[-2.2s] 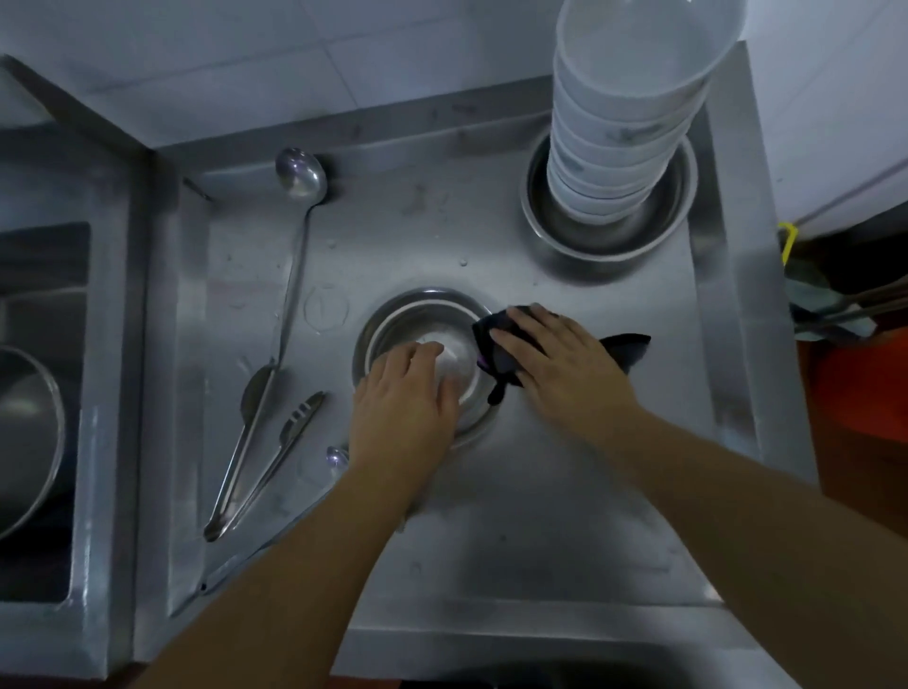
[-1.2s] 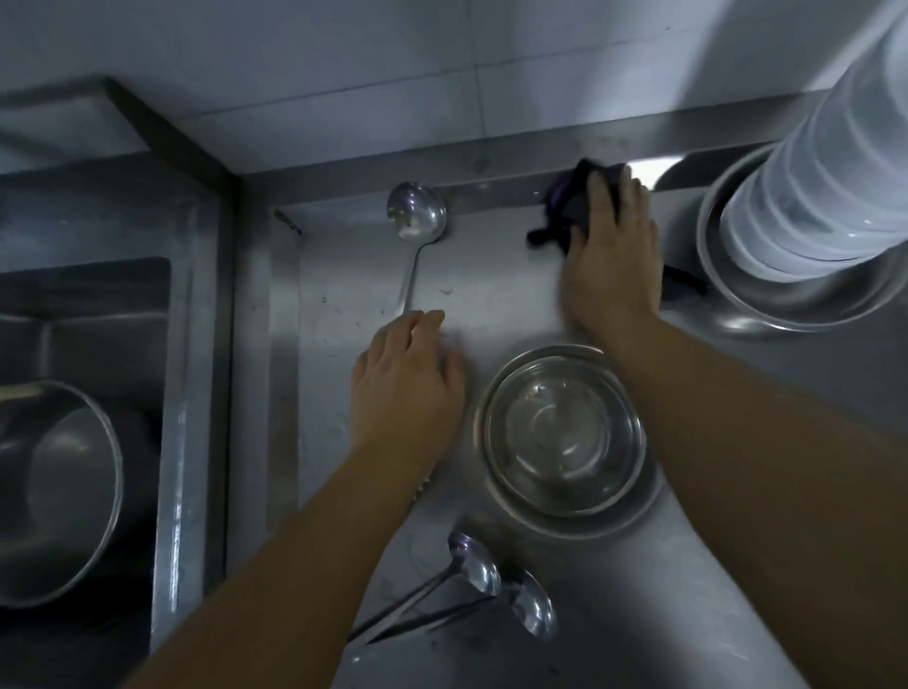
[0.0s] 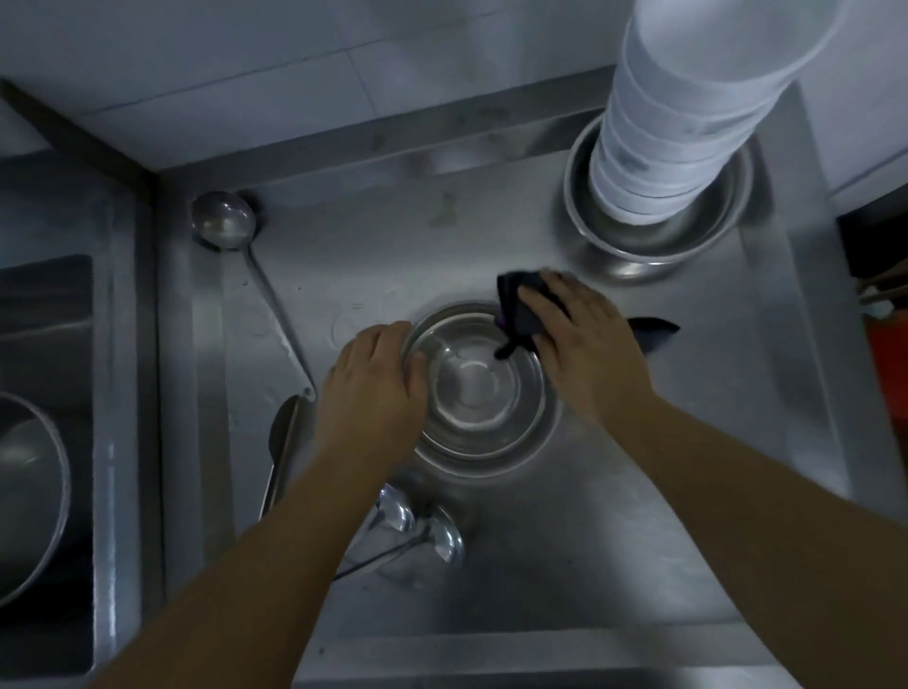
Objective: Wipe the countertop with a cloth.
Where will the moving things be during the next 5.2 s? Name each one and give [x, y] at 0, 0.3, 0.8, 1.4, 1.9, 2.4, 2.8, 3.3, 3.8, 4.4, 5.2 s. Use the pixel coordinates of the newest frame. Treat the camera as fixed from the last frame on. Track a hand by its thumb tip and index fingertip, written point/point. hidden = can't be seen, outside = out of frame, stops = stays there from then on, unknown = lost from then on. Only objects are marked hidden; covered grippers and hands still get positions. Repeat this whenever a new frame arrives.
dark cleaning cloth: [542, 313] [662, 568] [702, 369] [701, 366] [689, 237] [607, 260] [595, 191] [655, 358] [671, 381] [688, 470] [535, 646]
steel basin with stack of white bowls: [670, 142] [670, 142] [660, 137] [566, 179] [464, 199] [457, 203] [462, 201] [544, 159] [666, 126] [670, 140] [670, 140]
left hand: [415, 357]/[404, 334] [486, 364]/[477, 336] [597, 241]/[592, 245] [504, 259]/[494, 254] [413, 266]/[407, 267] [408, 267]/[397, 266] [411, 263]/[410, 242] [486, 239]/[476, 217] [592, 223]/[579, 201] [547, 362]/[550, 355] [436, 456]/[449, 434]
right hand: [541, 334]/[533, 289] [653, 600]/[614, 553] [691, 388]/[693, 339] [694, 387]/[697, 339] [685, 250]/[698, 204] [605, 284]/[582, 241] [583, 213]/[579, 165] [650, 384]/[638, 333] [661, 407]/[645, 357] [689, 498]/[658, 447] [519, 684]/[503, 619]

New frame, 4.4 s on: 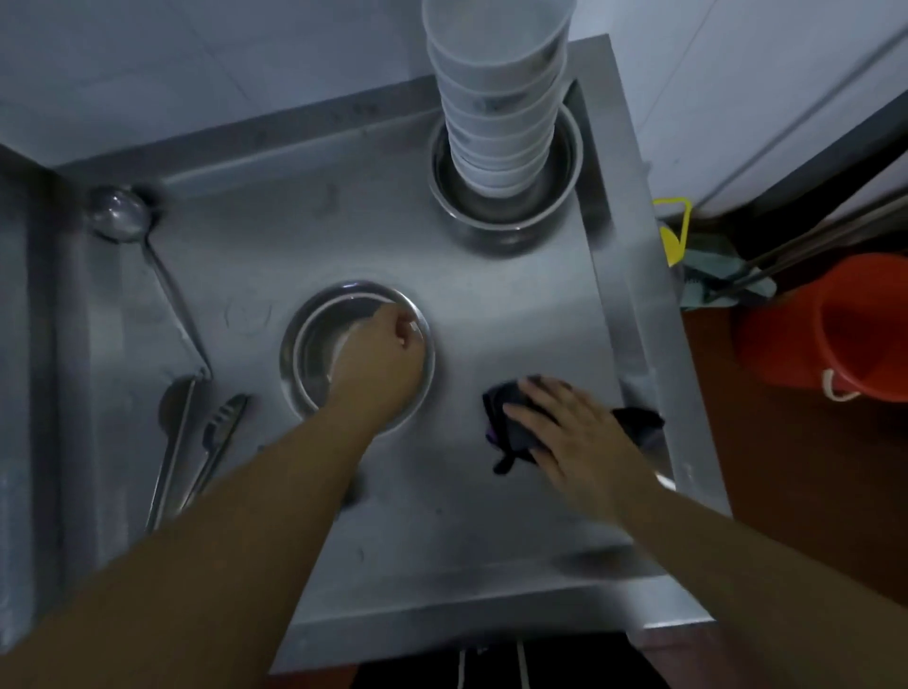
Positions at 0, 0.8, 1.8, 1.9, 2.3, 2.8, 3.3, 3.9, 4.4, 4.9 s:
dark cleaning cloth: [536, 423] [411, 581] [560, 465] [488, 491] [590, 421] [399, 264] [337, 248] [482, 464] [433, 555] [446, 557]
left hand: [406, 331]/[413, 326] [281, 411]/[299, 393] [289, 453]/[300, 443] [300, 443]/[312, 429] [343, 391]/[350, 374] [303, 344]/[307, 331] [230, 347]/[235, 332] [239, 421]/[250, 402] [187, 515]/[200, 493] [214, 557]/[221, 529]
right hand: [537, 447]/[513, 404] [387, 621]/[377, 567] [527, 489]/[548, 441] [473, 528]/[467, 476] [578, 447]/[584, 395] [388, 280]/[375, 238] [329, 261]/[310, 231] [470, 496]/[460, 448] [387, 591]/[393, 548] [287, 590]/[293, 574]

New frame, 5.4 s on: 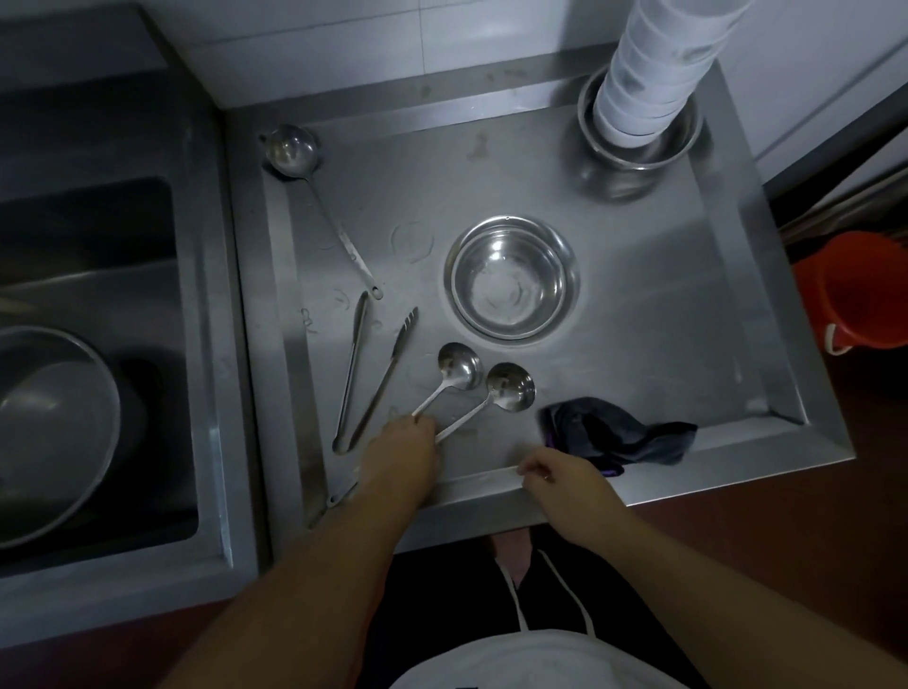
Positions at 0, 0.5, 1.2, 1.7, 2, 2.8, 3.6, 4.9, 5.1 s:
long steel ladle: [471, 413] [509, 406] [653, 285] [647, 279] [655, 280] stops
long steel ladle: [427, 402] [427, 402] [427, 402] [427, 402] [427, 402] [427, 401] [524, 343] [663, 273] [659, 276]
left hand: [423, 445]/[425, 439] [484, 436]/[489, 443] [643, 318]/[653, 317] [623, 321]/[626, 312] [615, 324]/[613, 320] [380, 447]/[386, 434] [475, 377]/[481, 374] [623, 315]/[621, 315] [585, 318]/[578, 312]
right hand: [529, 476]/[518, 477] [588, 437]/[578, 437] [761, 361]/[749, 368] [739, 376]/[726, 350] [731, 393]/[716, 371] [576, 452]/[570, 426] [642, 414]/[635, 384] [742, 381]/[723, 356] [710, 381]/[693, 356]

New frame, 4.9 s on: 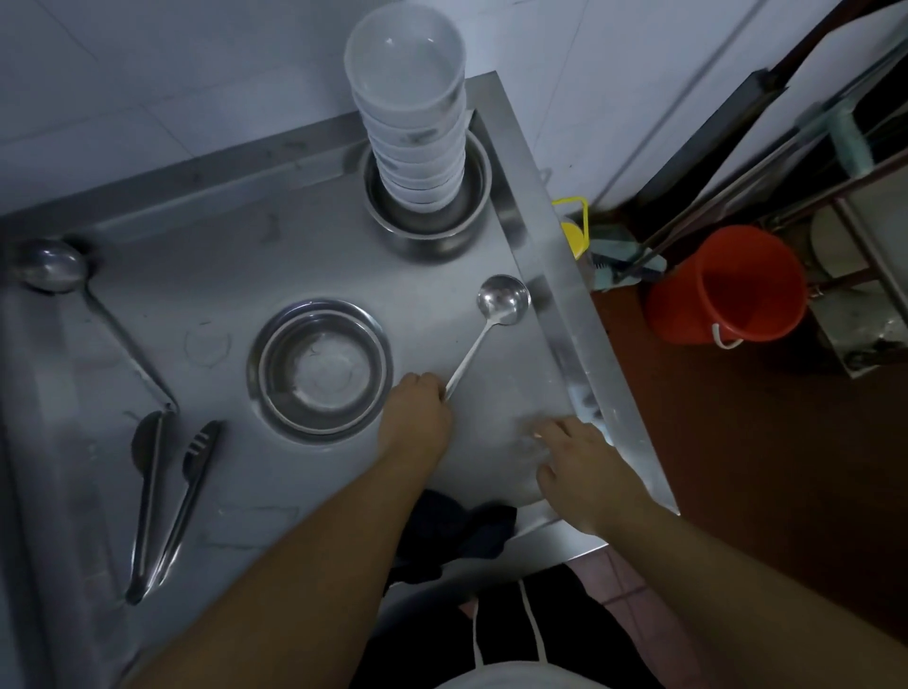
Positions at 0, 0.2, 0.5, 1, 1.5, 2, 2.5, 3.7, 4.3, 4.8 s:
long steel ladle: [102, 315] [102, 315] [102, 315] [96, 311] [101, 313] [307, 338] [457, 363] [480, 338] stops
steel tongs: [167, 497] [167, 497] [167, 497] [167, 497] [167, 497] [167, 497] [167, 497] [167, 497] [170, 486] [214, 448]
left hand: [432, 399]/[436, 395] [382, 414]/[381, 404] [216, 432]/[217, 418] [132, 379]/[139, 388] [136, 362]/[133, 361] [302, 413]/[303, 413] [415, 437]/[417, 442] [355, 446]/[359, 440] [174, 544]/[131, 526] [212, 512]/[194, 507]
right hand: [545, 462]/[534, 430] [512, 468]/[503, 435] [443, 477]/[442, 444] [398, 496]/[400, 462] [417, 481]/[421, 457] [471, 457]/[477, 439] [544, 469]/[542, 447] [499, 488]/[498, 464] [342, 546]/[351, 531] [405, 535]/[403, 506]

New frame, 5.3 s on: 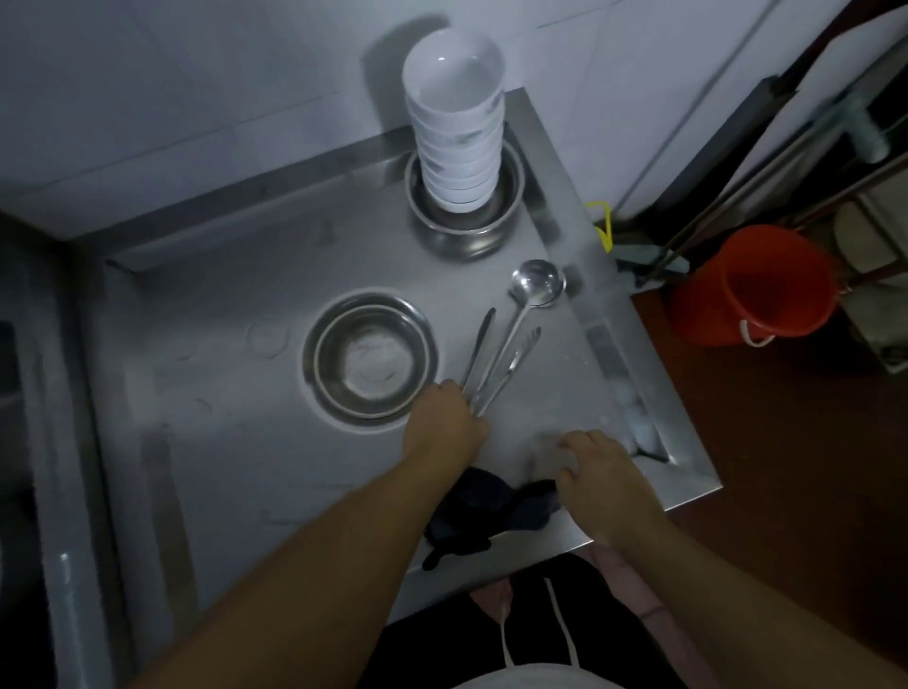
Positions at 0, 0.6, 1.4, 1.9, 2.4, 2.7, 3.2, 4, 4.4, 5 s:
dark cleaning cloth: [484, 511] [484, 511] [462, 509] [348, 436] [269, 584] [251, 472] [317, 534] [270, 357] [232, 261] [232, 386]
steel tongs: [491, 369] [511, 356] [446, 402] stops
left hand: [476, 420]/[456, 408] [491, 403]/[471, 386] [265, 492]/[262, 486] [137, 505]/[151, 493] [108, 514]/[115, 498] [114, 516]/[118, 498] [155, 472]/[158, 462] [169, 402]/[164, 394] [120, 396]/[121, 391] [90, 400]/[87, 389]
right hand: [569, 469]/[560, 444] [588, 461]/[577, 443] [423, 552]/[419, 502] [314, 469]/[308, 431] [232, 634]/[209, 599] [218, 516]/[189, 486] [297, 579]/[253, 554] [254, 380]/[228, 366] [191, 271]/[191, 231] [215, 419]/[179, 402]

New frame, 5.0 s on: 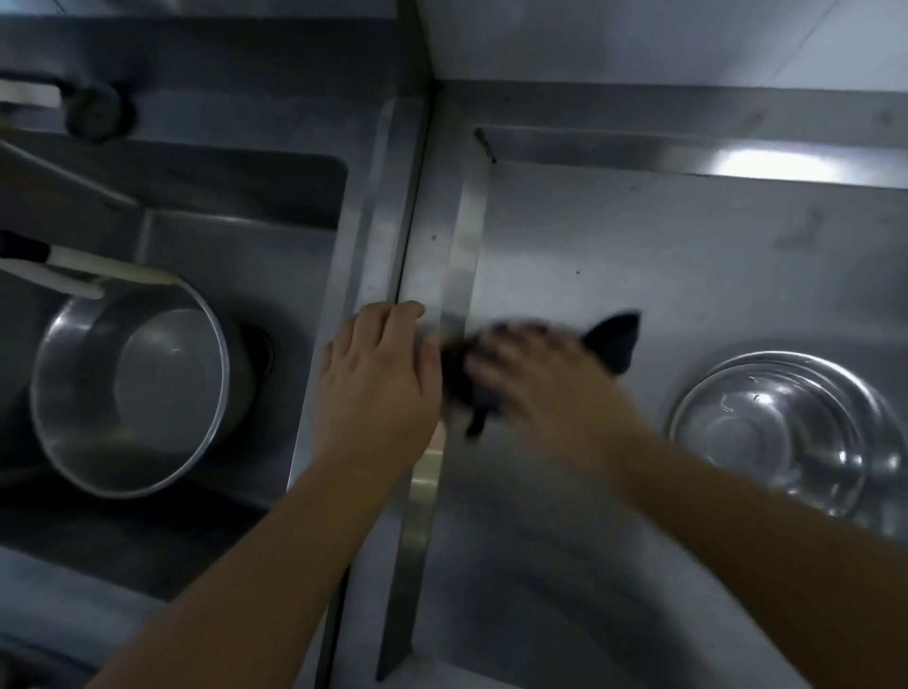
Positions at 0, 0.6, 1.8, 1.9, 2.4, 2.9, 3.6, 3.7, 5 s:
dark cleaning cloth: [522, 362] [482, 466] [501, 642] [520, 586] [633, 279] [610, 587] outside outside hidden
left hand: [421, 341]/[413, 315] [344, 362]/[343, 337] [414, 525]/[416, 485] [424, 520]/[424, 478] [467, 464]/[460, 436] [485, 528]/[473, 493] outside outside unknown
right hand: [504, 406]/[474, 362] [451, 506]/[434, 447] outside/[455, 631] [516, 637]/[476, 580] [606, 293]/[611, 237] [586, 622]/[564, 557] outside outside unknown

